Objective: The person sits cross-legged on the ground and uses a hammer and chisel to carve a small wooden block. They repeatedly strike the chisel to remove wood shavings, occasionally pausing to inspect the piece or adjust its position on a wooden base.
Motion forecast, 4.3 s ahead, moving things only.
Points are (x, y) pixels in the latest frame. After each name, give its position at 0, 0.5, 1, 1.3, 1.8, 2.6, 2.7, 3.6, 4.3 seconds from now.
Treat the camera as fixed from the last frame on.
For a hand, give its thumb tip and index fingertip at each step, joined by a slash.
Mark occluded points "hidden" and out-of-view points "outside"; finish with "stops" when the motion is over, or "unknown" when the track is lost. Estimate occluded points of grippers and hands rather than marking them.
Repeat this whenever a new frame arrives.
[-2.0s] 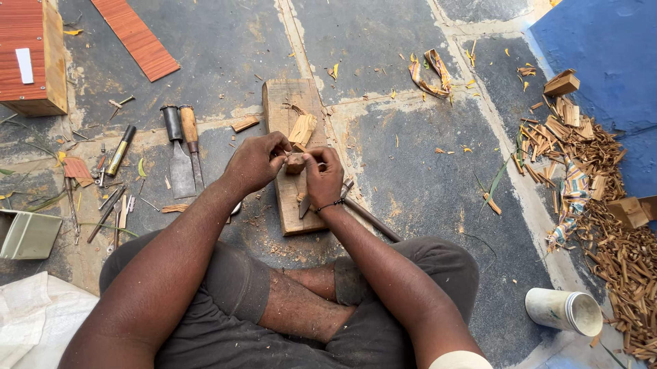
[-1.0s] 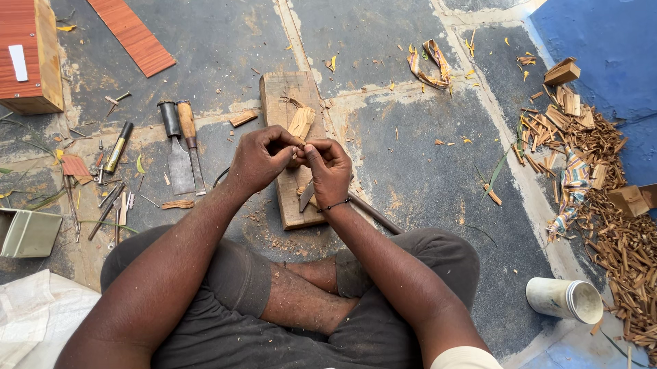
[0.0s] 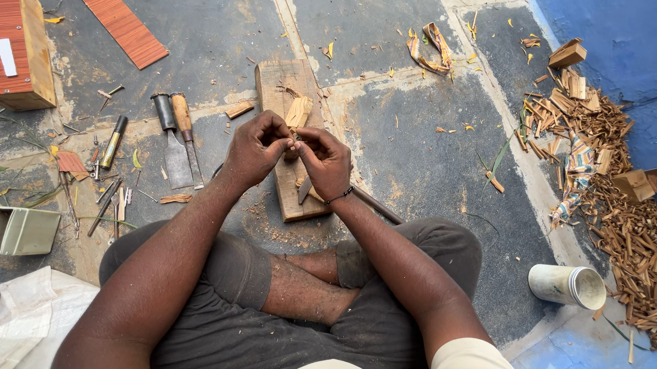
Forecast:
left hand: (291, 141)/(285, 135) (289, 141)/(284, 133) (291, 142)/(286, 135) (290, 141)/(286, 135) (279, 132)/(286, 123) (285, 140)/(291, 132) stops

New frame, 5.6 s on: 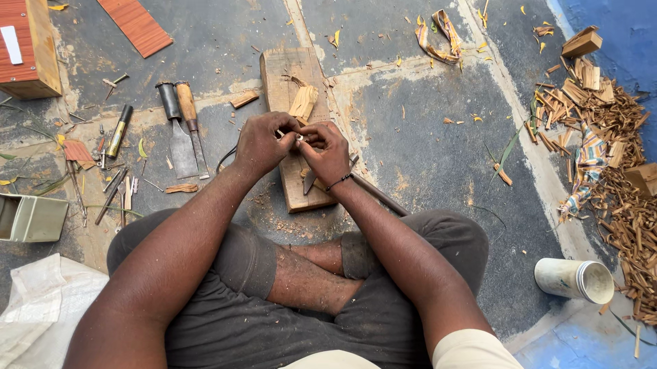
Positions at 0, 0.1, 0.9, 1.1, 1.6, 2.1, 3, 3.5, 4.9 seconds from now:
small hammer with wooden handle: (317, 184) (317, 184) (317, 184) (317, 184) (317, 184) (326, 187) (323, 147) (324, 147) (322, 134)
left hand: (292, 133)/(295, 128) (292, 134)/(295, 129) (294, 136)/(296, 130) (294, 136)/(295, 130) (294, 138)/(292, 130) (294, 137)/(289, 127) (293, 134)/(283, 114) (290, 135)/(281, 112) (297, 146)/(290, 129)
right hand: (300, 142)/(301, 132) (300, 143)/(301, 132) (301, 142)/(302, 132) (302, 144)/(302, 132) (304, 148)/(308, 121) (346, 198)/(344, 188) (328, 158)/(334, 145) (329, 156)/(335, 145) (328, 153)/(332, 138)

